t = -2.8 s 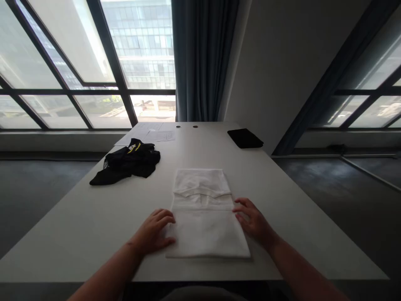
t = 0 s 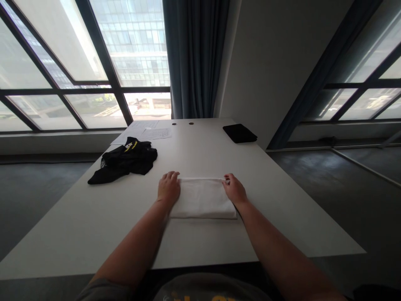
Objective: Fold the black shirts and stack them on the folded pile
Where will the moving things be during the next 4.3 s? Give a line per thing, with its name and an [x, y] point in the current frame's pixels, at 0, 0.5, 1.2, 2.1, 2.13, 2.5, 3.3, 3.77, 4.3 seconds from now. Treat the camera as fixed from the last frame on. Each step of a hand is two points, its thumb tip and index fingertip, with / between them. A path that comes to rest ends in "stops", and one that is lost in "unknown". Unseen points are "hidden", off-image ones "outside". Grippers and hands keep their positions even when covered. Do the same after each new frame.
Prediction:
white folded shirt: [202, 198] [198, 199] [206, 199] [204, 199] [204, 199] [203, 200] [199, 209] [195, 205] [195, 204]
left hand: [179, 180]/[179, 176] [190, 186]/[188, 177] [203, 195]/[204, 185] [189, 189]/[186, 179] [189, 189]/[186, 179] [188, 189]/[186, 182] [190, 189]/[188, 190] [183, 184]/[182, 187] [184, 184]/[183, 187]
right hand: [225, 181]/[223, 177] [206, 190]/[209, 179] [217, 185]/[220, 176] [221, 183]/[222, 178] [221, 183]/[222, 178] [219, 184]/[220, 179] [216, 183]/[219, 182] [215, 195]/[209, 184] [215, 196]/[208, 185]

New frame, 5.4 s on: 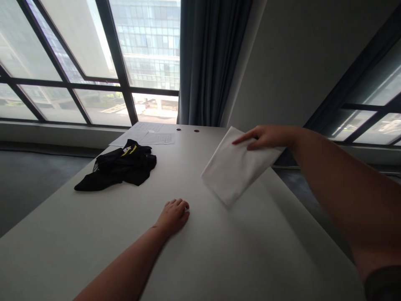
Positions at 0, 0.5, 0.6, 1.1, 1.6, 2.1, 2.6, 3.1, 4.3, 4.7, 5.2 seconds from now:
white folded shirt: [238, 166] [246, 153] [247, 151] [250, 145] stops
black T-shirt with white and yellow print: [132, 159] [132, 159] [132, 159] [132, 159] [132, 159] [132, 159] [132, 159] [132, 159] [131, 157] [147, 171] [170, 191]
left hand: [187, 212]/[188, 210] [185, 207]/[187, 209] [185, 206]/[186, 209] [185, 205]/[185, 208] [187, 202]/[188, 203] [182, 194]/[183, 194] [174, 192]/[175, 190] [142, 166]/[137, 162] [123, 164]/[123, 161] [149, 179]/[151, 177] [168, 194]/[166, 182]

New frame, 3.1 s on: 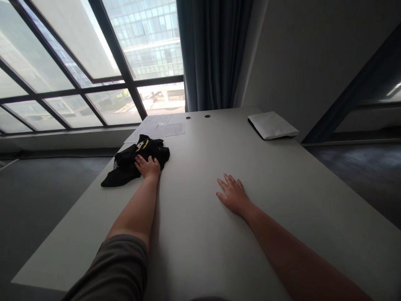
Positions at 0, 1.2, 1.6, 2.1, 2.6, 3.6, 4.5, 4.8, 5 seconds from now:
black T-shirt with white and yellow print: [145, 152] [145, 152] [161, 164] [187, 182] [189, 183] [200, 173] [196, 175] stops
left hand: [156, 160]/[151, 156] [138, 159]/[138, 156] [164, 172]/[166, 170] [185, 185]/[181, 173] [178, 179]/[175, 181] [178, 183]/[180, 179] [158, 178]/[154, 174] stops
right hand: [218, 193]/[218, 180] [218, 193]/[219, 181] [218, 193]/[218, 181] [211, 201]/[205, 189] [212, 195]/[211, 196] [230, 177]/[225, 172] [240, 172]/[236, 168] [228, 183]/[228, 183] [232, 180]/[231, 179]

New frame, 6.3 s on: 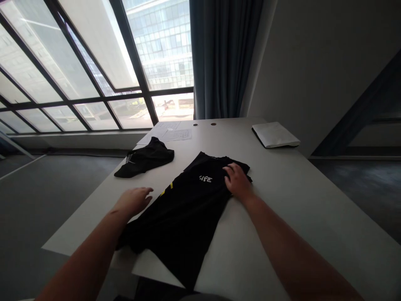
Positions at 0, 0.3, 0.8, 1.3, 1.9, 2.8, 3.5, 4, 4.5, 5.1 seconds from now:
black T-shirt with white and yellow print: [191, 209] [194, 210] [195, 206] [199, 207] [209, 210] [211, 220] [219, 215] [220, 213] stops
left hand: [149, 199]/[151, 194] [203, 182]/[203, 178] [172, 167]/[169, 162] [181, 175]/[181, 168] [185, 177]/[182, 171] [188, 179]/[185, 170] [198, 164]/[193, 158] [195, 159]/[190, 155] stops
right hand: [227, 177]/[224, 168] [212, 188]/[212, 177] [226, 179]/[227, 171] [240, 172]/[242, 165] [246, 183]/[241, 177] [270, 275]/[252, 256] [248, 167]/[253, 161] [251, 159]/[255, 155] unknown

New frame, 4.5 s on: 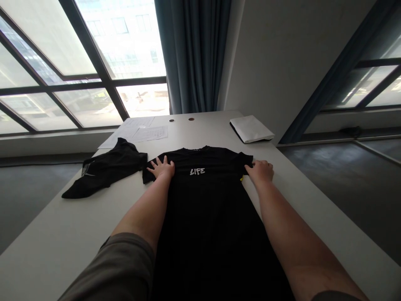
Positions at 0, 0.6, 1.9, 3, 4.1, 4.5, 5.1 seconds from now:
black T-shirt with white and yellow print: [204, 217] [204, 217] [202, 216] [199, 209] stops
left hand: [172, 161]/[165, 157] [171, 161]/[165, 157] [174, 160]/[166, 155] [190, 154]/[187, 148] [159, 161]/[157, 152] [180, 175]/[177, 164] [184, 160]/[175, 155]

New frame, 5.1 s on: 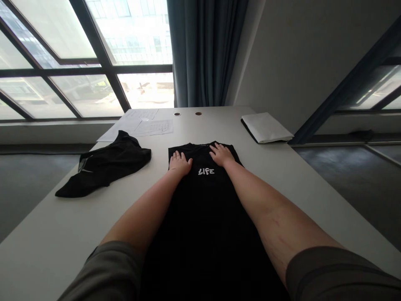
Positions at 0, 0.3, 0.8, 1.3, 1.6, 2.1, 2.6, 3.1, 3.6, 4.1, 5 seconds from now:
black T-shirt with white and yellow print: [206, 216] [205, 215] [204, 216] [206, 219] [211, 222] [210, 230] [207, 243] [197, 223] [202, 226] [215, 222] [222, 217]
left hand: [190, 159]/[181, 153] [186, 154]/[177, 148] [171, 180]/[168, 166] [160, 217]/[163, 200] [168, 234]/[174, 216] [141, 277]/[142, 255] [141, 278]/[142, 277] [143, 286]/[149, 271] [142, 299]/[153, 280] [212, 299]/[208, 255] outside
right hand: [210, 152]/[211, 146] [209, 151]/[210, 145] [209, 152]/[210, 146] [232, 198]/[224, 186] [270, 253]/[259, 230] [273, 255]/[260, 231] [228, 206]/[224, 205] [165, 164]/[168, 158] [175, 153]/[174, 154] [198, 160]/[202, 153] [238, 156]/[234, 153]

